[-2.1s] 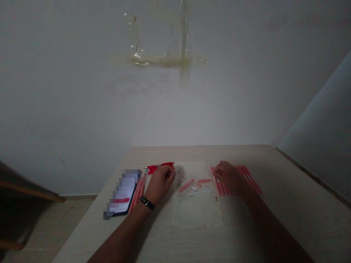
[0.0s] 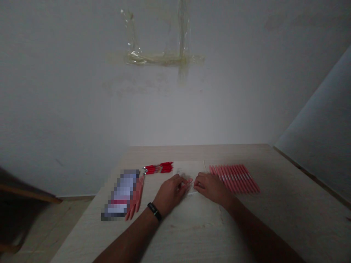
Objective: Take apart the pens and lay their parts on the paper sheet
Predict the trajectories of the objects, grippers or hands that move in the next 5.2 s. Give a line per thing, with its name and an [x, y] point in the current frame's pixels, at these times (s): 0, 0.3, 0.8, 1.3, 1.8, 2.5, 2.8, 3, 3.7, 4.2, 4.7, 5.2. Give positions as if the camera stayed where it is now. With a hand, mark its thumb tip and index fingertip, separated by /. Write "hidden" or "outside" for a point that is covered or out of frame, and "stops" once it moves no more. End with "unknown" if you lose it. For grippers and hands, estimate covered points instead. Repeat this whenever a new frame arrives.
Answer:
right hand: [196, 187]/[197, 189] [193, 187]/[193, 187] [200, 186]/[200, 187] [197, 185]/[198, 186] [194, 188]/[195, 188] [197, 183]/[197, 184] [198, 183]/[197, 184] [198, 183]/[198, 184] [202, 179]/[202, 180] [203, 180]/[201, 180] [208, 190]/[207, 191] [205, 187]/[205, 187]

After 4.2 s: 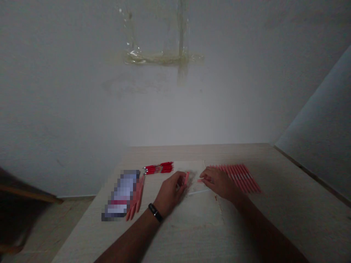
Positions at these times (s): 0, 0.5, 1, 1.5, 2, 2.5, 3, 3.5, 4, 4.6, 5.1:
white pen refill: [198, 192] [198, 192] [194, 188] [194, 184] [194, 185] [194, 185] [195, 186] [192, 185] [192, 182] stops
left hand: [185, 186]/[187, 179] [187, 187]/[187, 183] [187, 184]/[187, 186] [185, 187]/[186, 189] [185, 188]/[185, 189] [186, 188]/[186, 190] [186, 188]/[187, 190] [186, 185]/[186, 189] stops
right hand: [204, 180]/[202, 180] [208, 189]/[208, 191] [205, 186]/[205, 187] [206, 180]/[207, 182] [208, 184]/[209, 186] [206, 182]/[207, 182] [204, 184]/[205, 185] [209, 176]/[209, 178] [204, 180]/[203, 178] [209, 176]/[207, 176] [208, 176]/[207, 175]

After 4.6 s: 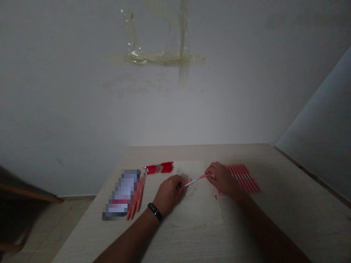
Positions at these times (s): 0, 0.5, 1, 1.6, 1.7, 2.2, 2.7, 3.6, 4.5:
pink pen cap section: [206, 175] [206, 175] [198, 184] [200, 179] [201, 178] [207, 173] [207, 174] [202, 178] [204, 179]
white pen refill: [192, 182] [191, 181] [191, 186] [195, 178] [195, 176] [198, 173] [197, 176] hidden hidden
left hand: [184, 186]/[184, 189] [183, 186]/[183, 188] [186, 188]/[186, 189] [187, 184]/[186, 181] [185, 186]/[186, 183] [182, 184]/[185, 181] [183, 184]/[186, 182] [185, 184]/[189, 183] [186, 183]/[188, 184]
right hand: [209, 176]/[207, 176] [209, 176]/[207, 176] [198, 185]/[198, 185] [199, 181]/[198, 181] [200, 180]/[199, 180] [208, 175]/[205, 175] [211, 176]/[206, 175] [202, 180]/[200, 179] [203, 179]/[206, 180]

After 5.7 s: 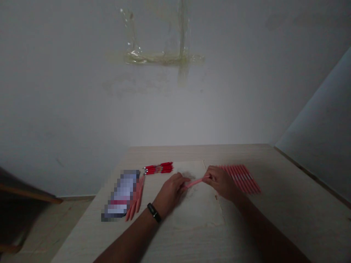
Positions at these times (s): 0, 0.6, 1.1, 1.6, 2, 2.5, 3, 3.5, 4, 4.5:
pink pen barrel: [193, 183] [181, 179] [182, 180] [181, 181] [193, 174] [208, 174] [205, 173] [207, 177] [198, 174] [186, 177]
left hand: [189, 188]/[192, 186] [189, 183]/[187, 180] [190, 186]/[189, 182] [191, 186]/[190, 182] [183, 178]/[181, 180] [190, 203]/[192, 184] [188, 204]/[191, 185] [188, 204]/[191, 186] [191, 186]/[193, 178] [183, 177]/[186, 176]
right hand: [202, 178]/[206, 181] [200, 184]/[197, 182] [198, 185]/[196, 184] [197, 189]/[195, 185] [208, 173]/[207, 172] [210, 169]/[210, 173] [206, 171]/[207, 174] [208, 170]/[209, 176] [204, 176]/[206, 175] [201, 181]/[199, 179]

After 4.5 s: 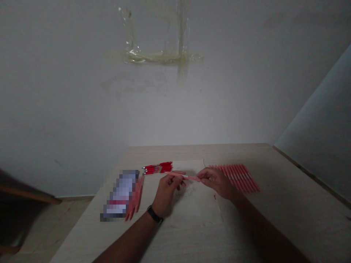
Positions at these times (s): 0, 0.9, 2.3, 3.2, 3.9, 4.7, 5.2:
pink pen barrel: [185, 177] [186, 177] [188, 181] [234, 161] [257, 179] stops
left hand: [183, 176]/[186, 175] [184, 177]/[187, 175] [187, 181]/[189, 180] [187, 192]/[191, 188] stops
right hand: [201, 180]/[198, 179] [201, 181]/[200, 181] [197, 186]/[195, 186] [238, 166]/[237, 167] [264, 181]/[261, 182] [256, 173]/[257, 176] [200, 186]/[199, 187]

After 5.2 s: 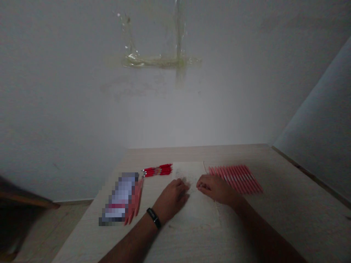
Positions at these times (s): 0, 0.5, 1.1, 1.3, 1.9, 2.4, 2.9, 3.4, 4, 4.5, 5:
pink pen: [133, 204] [133, 204] hidden hidden hidden [187, 180] [192, 185] stops
left hand: [186, 197]/[191, 192] [179, 190]/[183, 186] [163, 183]/[161, 173] [160, 179]/[160, 171] [159, 184]/[160, 182] [178, 180]/[172, 181] [188, 188]/[187, 190] [186, 186]/[186, 190] [185, 184]/[185, 188] stops
right hand: [200, 188]/[199, 189] [204, 191]/[202, 188] [203, 188]/[203, 188] [203, 188]/[202, 188] [203, 189]/[202, 189] [201, 190]/[199, 187] [198, 187]/[202, 190] [200, 183]/[200, 186] [200, 182]/[203, 186] [198, 188]/[197, 181] [202, 187]/[198, 184]

